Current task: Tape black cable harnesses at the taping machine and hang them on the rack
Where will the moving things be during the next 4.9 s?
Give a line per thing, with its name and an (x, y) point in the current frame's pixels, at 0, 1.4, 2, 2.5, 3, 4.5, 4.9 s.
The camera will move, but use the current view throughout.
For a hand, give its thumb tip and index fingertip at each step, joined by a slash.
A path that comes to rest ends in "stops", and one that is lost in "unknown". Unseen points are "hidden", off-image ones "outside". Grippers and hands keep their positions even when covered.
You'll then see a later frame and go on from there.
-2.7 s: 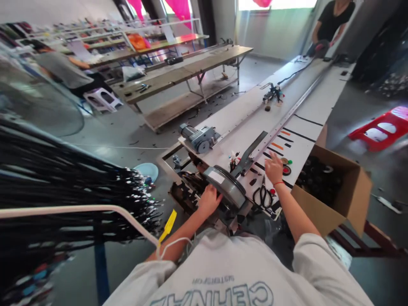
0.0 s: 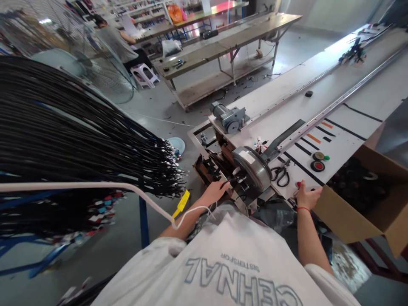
black cable harness: (228, 181) (227, 185) (218, 196) (227, 188) (234, 184) (221, 198) (225, 191)
left hand: (229, 184)/(225, 193) (226, 189)/(222, 195) (215, 199)/(212, 205) (226, 192)/(225, 196) (233, 185)/(232, 189) (216, 207)/(214, 210) (219, 195)/(220, 201)

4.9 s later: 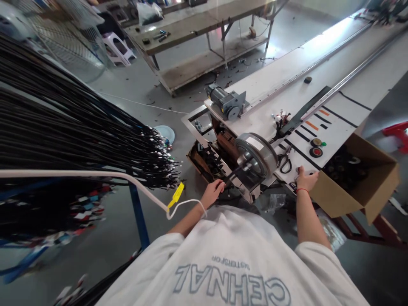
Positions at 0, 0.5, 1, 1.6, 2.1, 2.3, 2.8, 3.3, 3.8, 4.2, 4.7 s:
black cable harness: (229, 178) (233, 173) (221, 182) (222, 184) (227, 180) (230, 176) (236, 172) (241, 160) (247, 164) (238, 156) (231, 156)
black scissors: (285, 161) (285, 161) (285, 161) (285, 161) (285, 161) (285, 161) (285, 161) (286, 166) (287, 173) (288, 180) (257, 185)
left hand: (224, 182)/(224, 188) (235, 175)/(236, 176) (219, 191)/(217, 193) (220, 188)/(216, 193) (224, 185)/(224, 190) (228, 181)/(227, 186) (238, 170)/(237, 176) (242, 165)/(240, 167) (247, 168)/(241, 164) (239, 153)/(232, 152) (231, 154)/(226, 154)
right hand: (300, 167)/(315, 171) (300, 167)/(315, 171) (301, 166)/(315, 171) (303, 167)/(315, 171) (302, 168)/(313, 171) (302, 168)/(314, 171) (301, 161)/(316, 161) unknown

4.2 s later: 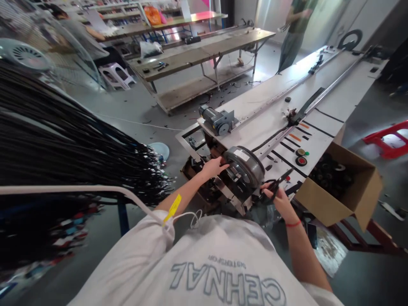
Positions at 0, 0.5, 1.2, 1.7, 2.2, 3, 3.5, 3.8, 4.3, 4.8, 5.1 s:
black cable harness: (228, 168) (221, 168) (242, 180) (236, 178) (229, 190) (228, 181) (229, 177) (228, 176) (228, 180) (224, 192) (224, 191)
black scissors: (273, 187) (244, 194) (273, 178) stops
left hand: (228, 165)/(223, 164) (222, 166)/(216, 167) (244, 183)/(245, 185) (238, 180)/(235, 188) (230, 198)/(219, 209) (228, 183)/(227, 190) (226, 180)/(227, 185) (225, 178)/(227, 183) (228, 183)/(229, 188) (224, 195)/(223, 202) (223, 195)/(221, 203)
right hand: (264, 189)/(261, 187) (245, 184)/(245, 202) (298, 162)/(300, 158) (299, 159)/(304, 155) (300, 159)/(304, 155) (263, 184)/(260, 179) (233, 177)/(233, 175) (233, 176)/(234, 176) (230, 174)/(227, 165) (281, 171)/(292, 166) (286, 175)/(299, 181)

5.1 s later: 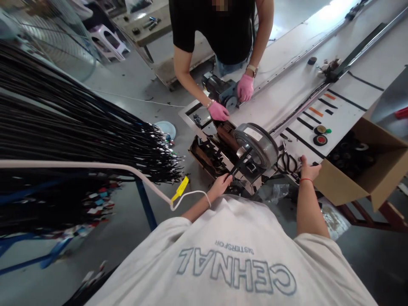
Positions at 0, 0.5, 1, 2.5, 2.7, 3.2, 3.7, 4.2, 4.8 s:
black cable harness: (233, 172) (231, 172) (236, 166) (234, 166) (233, 167) (221, 176) (229, 169) (233, 163) (232, 164)
left hand: (232, 176)/(230, 183) (234, 174)/(232, 177) (240, 167)/(238, 171) (239, 168)/(235, 173) (237, 174)/(233, 178) (211, 183)/(210, 185) (224, 174)/(224, 176) (237, 165)/(235, 165) (233, 168)/(231, 171)

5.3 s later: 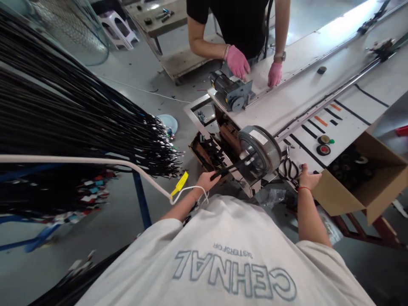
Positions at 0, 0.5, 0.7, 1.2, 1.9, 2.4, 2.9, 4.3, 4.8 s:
black cable harness: (224, 171) (234, 168) (237, 165) (232, 169) (236, 164) (232, 168) stops
left hand: (220, 176)/(217, 180) (236, 170)/(232, 175) (238, 167)/(234, 173) (233, 171)/(230, 176) (237, 167)/(233, 170) (229, 176)/(229, 168) stops

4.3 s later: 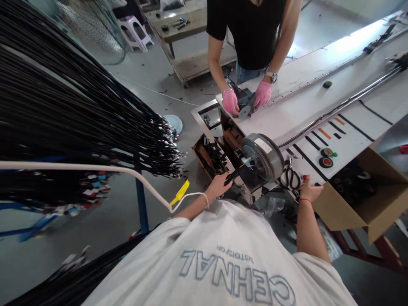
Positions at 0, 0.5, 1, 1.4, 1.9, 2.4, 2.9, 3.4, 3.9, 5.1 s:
black cable harness: (233, 175) (232, 175) (232, 176) (236, 168) (237, 181) (236, 177) (240, 170) (250, 166) (244, 154) (237, 163)
black scissors: (290, 175) (290, 175) (290, 175) (290, 175) (290, 175) (290, 175) (290, 175) (291, 179) (292, 183) (289, 174)
left hand: (232, 182)/(232, 178) (232, 181)/(232, 175) (232, 179)/(233, 177) (238, 171)/(238, 169) (242, 168)/(243, 175) (244, 165)/(242, 172) (244, 161)/(244, 166) (254, 170)/(247, 165) (248, 155)/(242, 152) (247, 160)/(236, 163)
right hand: (307, 176)/(317, 183) (312, 176)/(316, 183) (305, 175)/(317, 183) (306, 175)/(317, 183) (304, 175)/(317, 183) (305, 175)/(318, 183) (280, 129)/(280, 132) (281, 148)/(273, 152) (289, 189)/(293, 186) (293, 173)/(291, 180)

